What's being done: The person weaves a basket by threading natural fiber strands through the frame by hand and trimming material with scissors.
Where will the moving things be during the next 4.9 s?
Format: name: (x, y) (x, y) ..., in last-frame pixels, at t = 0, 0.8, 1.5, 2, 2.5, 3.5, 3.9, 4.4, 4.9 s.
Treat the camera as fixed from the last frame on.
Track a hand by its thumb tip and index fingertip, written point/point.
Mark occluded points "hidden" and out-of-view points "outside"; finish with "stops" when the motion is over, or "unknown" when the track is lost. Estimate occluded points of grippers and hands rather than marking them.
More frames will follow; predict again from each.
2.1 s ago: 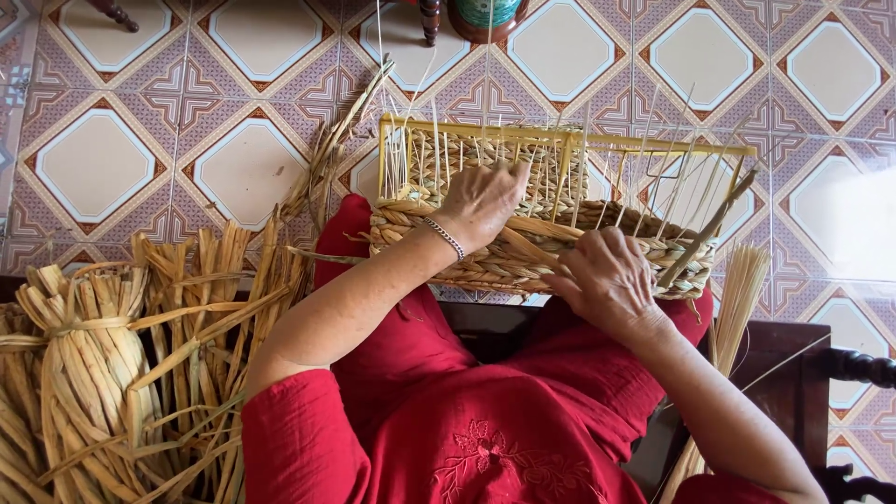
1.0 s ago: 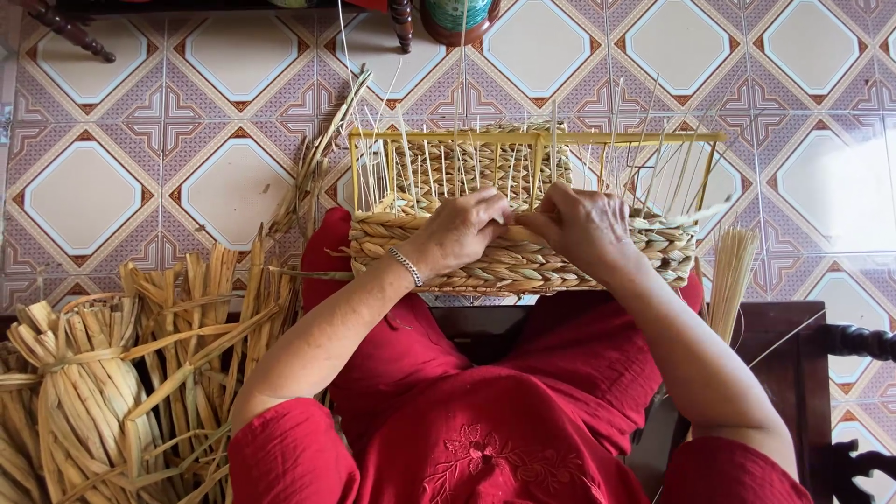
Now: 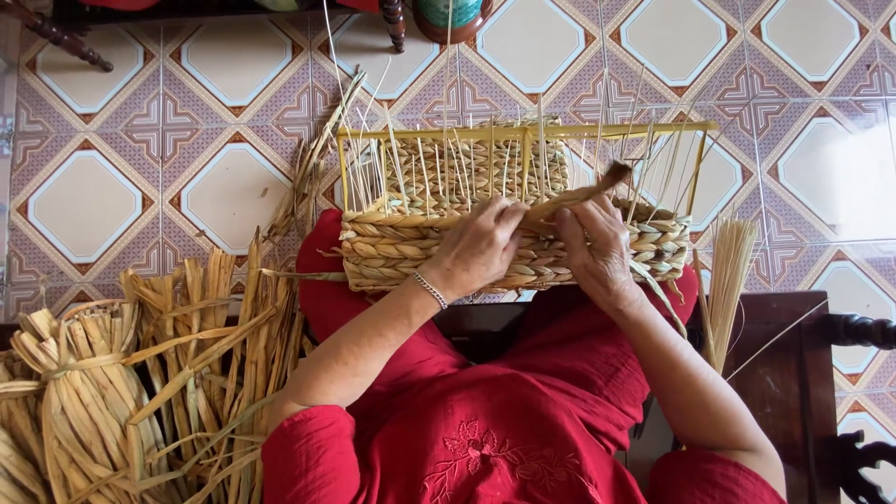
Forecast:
woven basket with yellow frame: (515, 213) (512, 217) (510, 219) (505, 217) stops
pale-tipped fiber strand: (651, 284) (553, 188) (680, 310) (602, 230) (741, 251) (673, 276) (672, 277) (688, 298) (581, 253)
dark-tipped fiber strand: (581, 195) (570, 219) (562, 236) (536, 226) (509, 216) (540, 210) (552, 208) hidden hidden
left hand: (510, 230)/(521, 207) (510, 218)/(511, 222) (524, 204)/(511, 195) (522, 217)/(533, 212) (536, 224)/(537, 213) (536, 243)/(540, 236) (542, 216)/(535, 203) (541, 236)/(541, 239) (559, 220)/(557, 175)
right hand: (562, 213)/(551, 205) (529, 195)/(534, 195) (590, 247)/(590, 244) (609, 248)/(621, 241) (602, 219)/(610, 218) (566, 229)/(558, 217) (557, 238)/(557, 232) (579, 229)/(608, 222) (589, 269)/(618, 245)

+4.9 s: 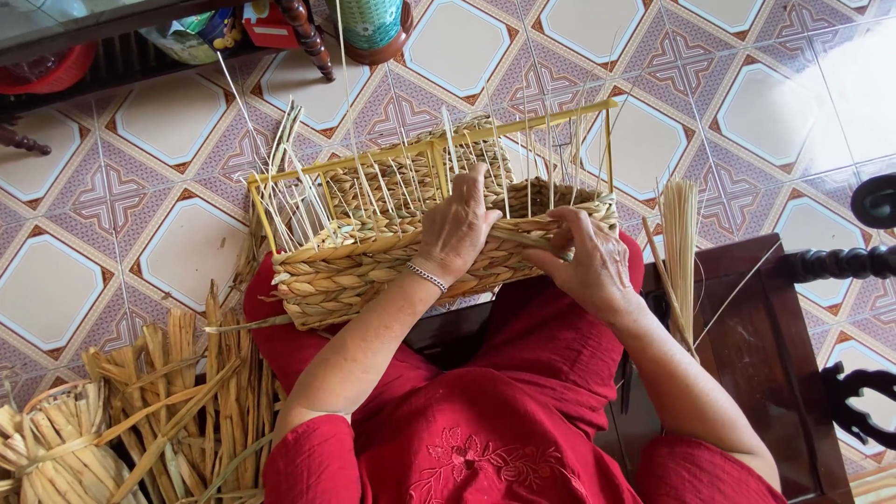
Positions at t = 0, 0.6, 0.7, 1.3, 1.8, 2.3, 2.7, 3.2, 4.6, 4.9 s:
pale-tipped fiber strand: (521, 238) (696, 199) (694, 194) (645, 239) (665, 254) (542, 226) (598, 236) (490, 245) (601, 301) (601, 301)
left hand: (497, 210)/(480, 168) (515, 246)/(508, 228) (524, 241)/(501, 231) (503, 224)/(498, 218) (499, 207)/(511, 198) (544, 240)/(525, 226) (538, 225)/(530, 199) (517, 224)/(519, 220) (248, 241)/(257, 236) (344, 248)/(328, 249)
right hand: (532, 251)/(553, 222) (554, 186)/(550, 184) (567, 181)/(567, 186) (531, 217)/(551, 210) (540, 238)/(549, 219) (541, 207)/(554, 207) (540, 208)/(548, 209) (542, 214)/(558, 212) (573, 215)/(577, 199) (576, 214)/(581, 199)

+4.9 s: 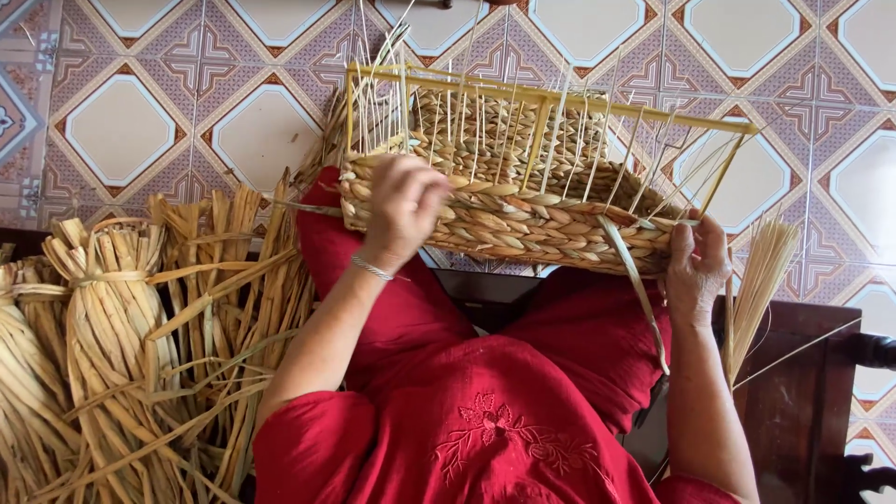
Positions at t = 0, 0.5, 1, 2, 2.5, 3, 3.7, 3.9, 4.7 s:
woven basket with yellow frame: (529, 182) (532, 174) (505, 149) (504, 179) stops
black scissors: hidden hidden hidden hidden (704, 354) (700, 364) (730, 377) (789, 391) (667, 283)
long tan fiber strand: hidden hidden (251, 259) (490, 248) (501, 280) (539, 291) (549, 316) (538, 313) (530, 319)
left hand: (447, 181)/(431, 176) (442, 196)/(432, 196) (251, 255)/(248, 248) (503, 231)/(526, 230) (619, 242)/(613, 214) (613, 239)/(618, 231) (591, 232)/(595, 219) (584, 231)/(587, 220) (574, 241)/(582, 229)
right hand: (682, 228)/(692, 214) (681, 224)/(697, 211) (610, 211)/(617, 205) (622, 241)/(636, 225) (686, 364)/(704, 363) (676, 380)/(704, 377) (701, 378)/(714, 375) (742, 407)/(750, 383) (632, 330)/(655, 316)

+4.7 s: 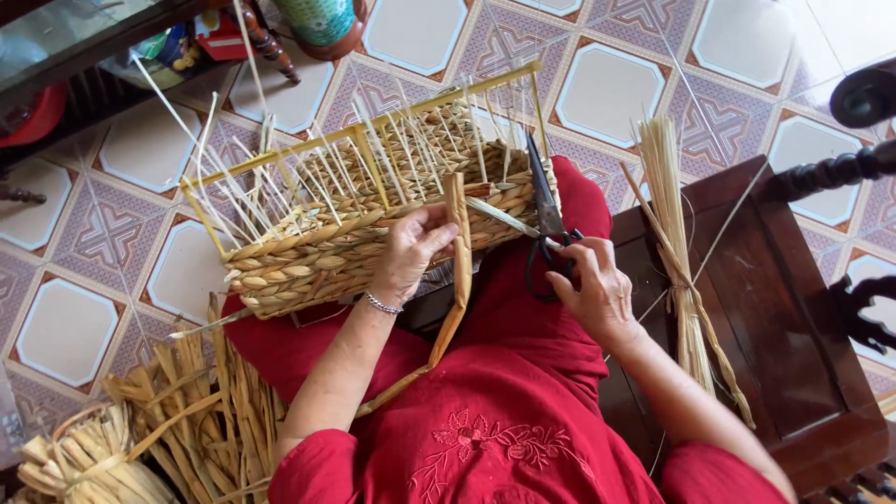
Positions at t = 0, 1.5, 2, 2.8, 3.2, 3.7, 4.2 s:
black scissors: (549, 224) (533, 281) (549, 290) (664, 258) (676, 282) (613, 276) (613, 276)
long tan fiber strand: (454, 315) (515, 314) (519, 320) (489, 310) (494, 306) (497, 298) (726, 205)
left hand: (454, 229)/(458, 215) (496, 235)/(503, 232) (507, 231)/(514, 231) (501, 227)/(495, 225) (491, 252)/(496, 240) (511, 249)/(499, 239) (451, 186)/(443, 164)
right hand: (551, 277)/(560, 256) (523, 334)/(548, 267) (528, 328)/(550, 270) (623, 275)/(656, 257) (650, 302)/(686, 290) (561, 245)/(559, 226) (633, 146)/(634, 134)

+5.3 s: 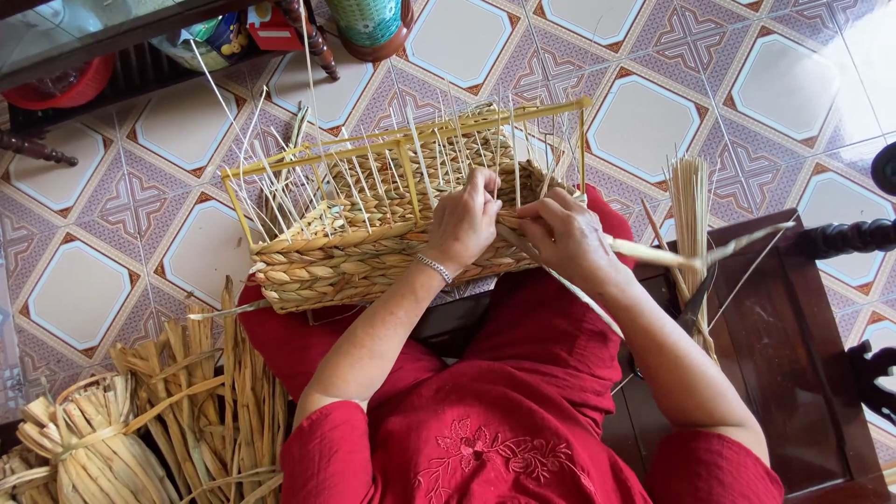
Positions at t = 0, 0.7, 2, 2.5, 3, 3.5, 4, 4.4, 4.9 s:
long tan fiber strand: (651, 255) (731, 309) (659, 261) (591, 213) (583, 190) (655, 198) (582, 209) (668, 290) (673, 288)
pale-tipped fiber strand: (567, 284) (670, 198) (557, 217) (588, 237) (615, 255) (589, 250) (585, 238) (597, 193) (593, 170)
left hand: (497, 199)/(492, 186) (492, 210)/(515, 193) (518, 186)/(505, 167) (517, 200)/(531, 198) (537, 209)/(533, 201) (527, 209)/(514, 212) (539, 188)/(530, 146) (542, 196)/(557, 185) (572, 201)/(568, 196)
right hand: (522, 225)/(523, 215) (567, 194)/(554, 187) (552, 230)/(566, 217) (597, 220)/(600, 206) (598, 189)/(603, 181) (542, 201)/(569, 195) (570, 263)/(580, 225) (604, 185)/(619, 184) (580, 161)/(599, 157)

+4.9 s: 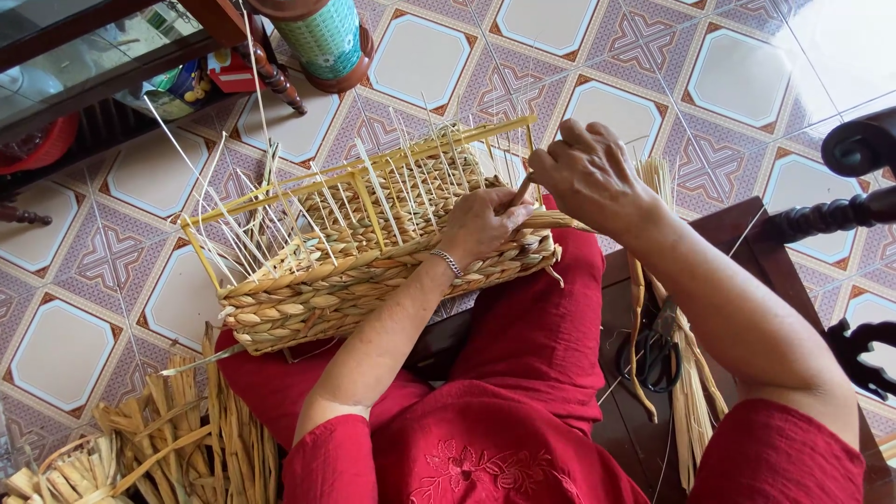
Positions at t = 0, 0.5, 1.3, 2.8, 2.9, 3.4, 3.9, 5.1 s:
woven basket with yellow frame: (378, 238) (376, 242) (374, 244) (360, 241) (363, 240) (367, 237) (381, 210) (333, 252)
long tan fiber strand: (637, 287) (626, 264) (602, 286) (511, 224) (514, 222) (524, 222) (529, 212) (508, 253)
pale-tipped fiber strand: (525, 189) (579, 192) hidden hidden hidden hidden hidden hidden
left hand: (531, 213)/(528, 207) (539, 214)/(516, 224) (506, 199)/(496, 202) (215, 310)/(198, 310) (216, 311)/(185, 311) (295, 313)/(284, 322) (160, 389)/(153, 383) (349, 343)/(346, 335)
right hand: (529, 174)/(547, 169) (561, 187)/(561, 196) (534, 212)/(551, 211) (515, 191)/(527, 198) (515, 189)/(528, 195) (522, 186)/(535, 191) (528, 181)/(541, 187) (396, 283)/(381, 263)

